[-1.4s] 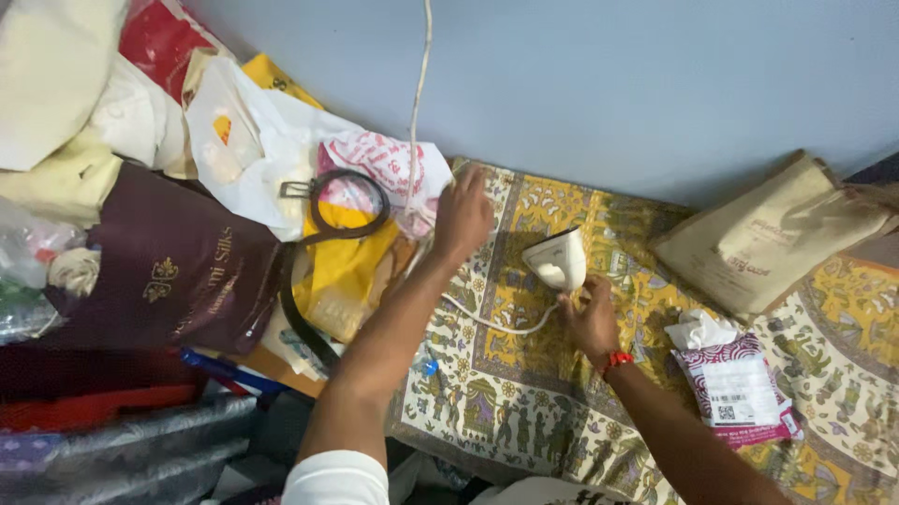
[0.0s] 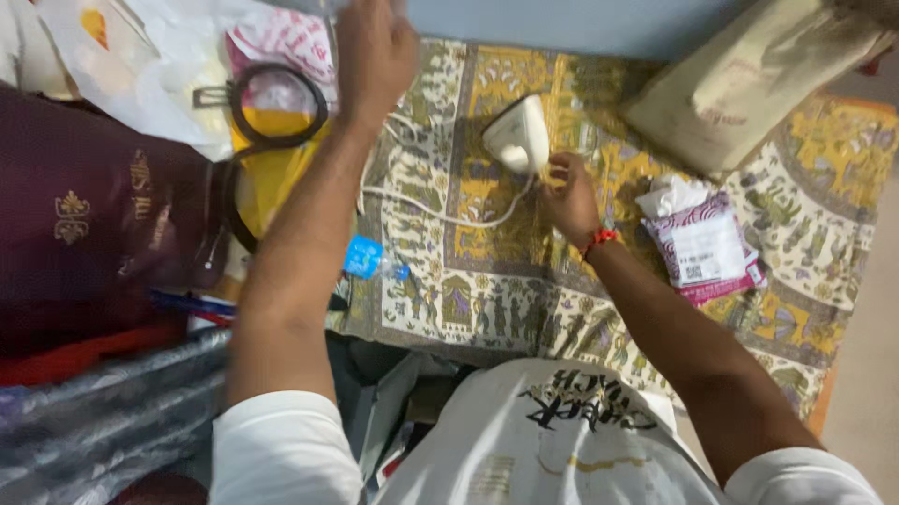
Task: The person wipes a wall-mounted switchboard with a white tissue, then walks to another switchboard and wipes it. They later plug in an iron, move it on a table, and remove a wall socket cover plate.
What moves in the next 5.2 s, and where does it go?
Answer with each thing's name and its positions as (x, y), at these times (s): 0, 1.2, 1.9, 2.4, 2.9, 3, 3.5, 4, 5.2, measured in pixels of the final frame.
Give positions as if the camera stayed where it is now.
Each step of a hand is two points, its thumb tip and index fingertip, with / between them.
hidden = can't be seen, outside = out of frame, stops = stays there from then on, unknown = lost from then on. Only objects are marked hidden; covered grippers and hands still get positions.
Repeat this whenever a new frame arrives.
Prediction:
white clothes iron: (517, 136) (517, 136) (517, 136) (517, 136) (517, 136) (517, 136) (509, 89) (503, 120) (517, 126)
white plug with cord: hidden hidden outside outside (401, 148) (417, 163) (461, 157) (493, 163) (493, 163)
right hand: (541, 185)/(555, 158) (545, 142)/(560, 118) outside outside (576, 128)/(572, 89) (555, 179)/(561, 141) (515, 99)/(539, 86) (498, 105)/(515, 91) unknown

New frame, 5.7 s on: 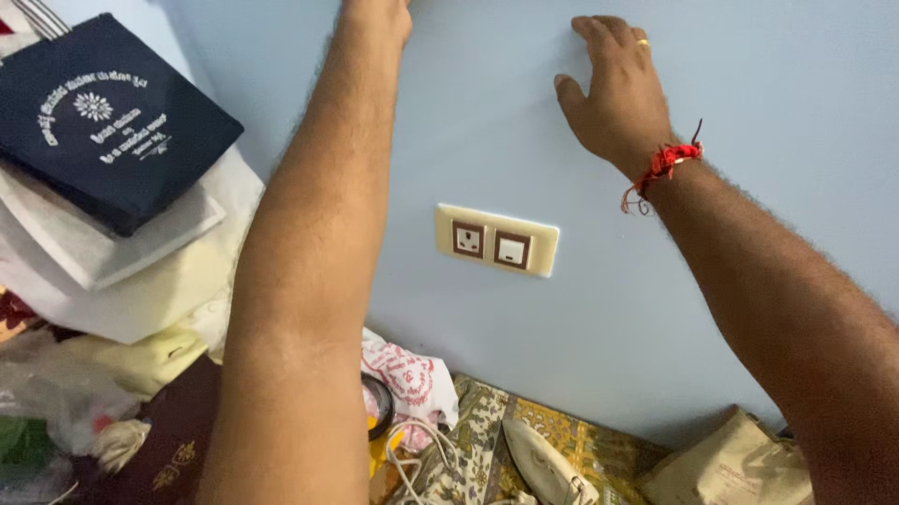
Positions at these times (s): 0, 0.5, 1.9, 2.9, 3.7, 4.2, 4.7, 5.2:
left hand: outside outside (760, 235)/(859, 112) outside (520, 69)/outside (536, 107)/outside (637, 65)/outside outside
right hand: (565, 79)/(581, 21) (583, 89)/(603, 15) outside outside (607, 85)/(624, 56) (634, 83)/(660, 5) (660, 60)/outside (748, 33)/outside

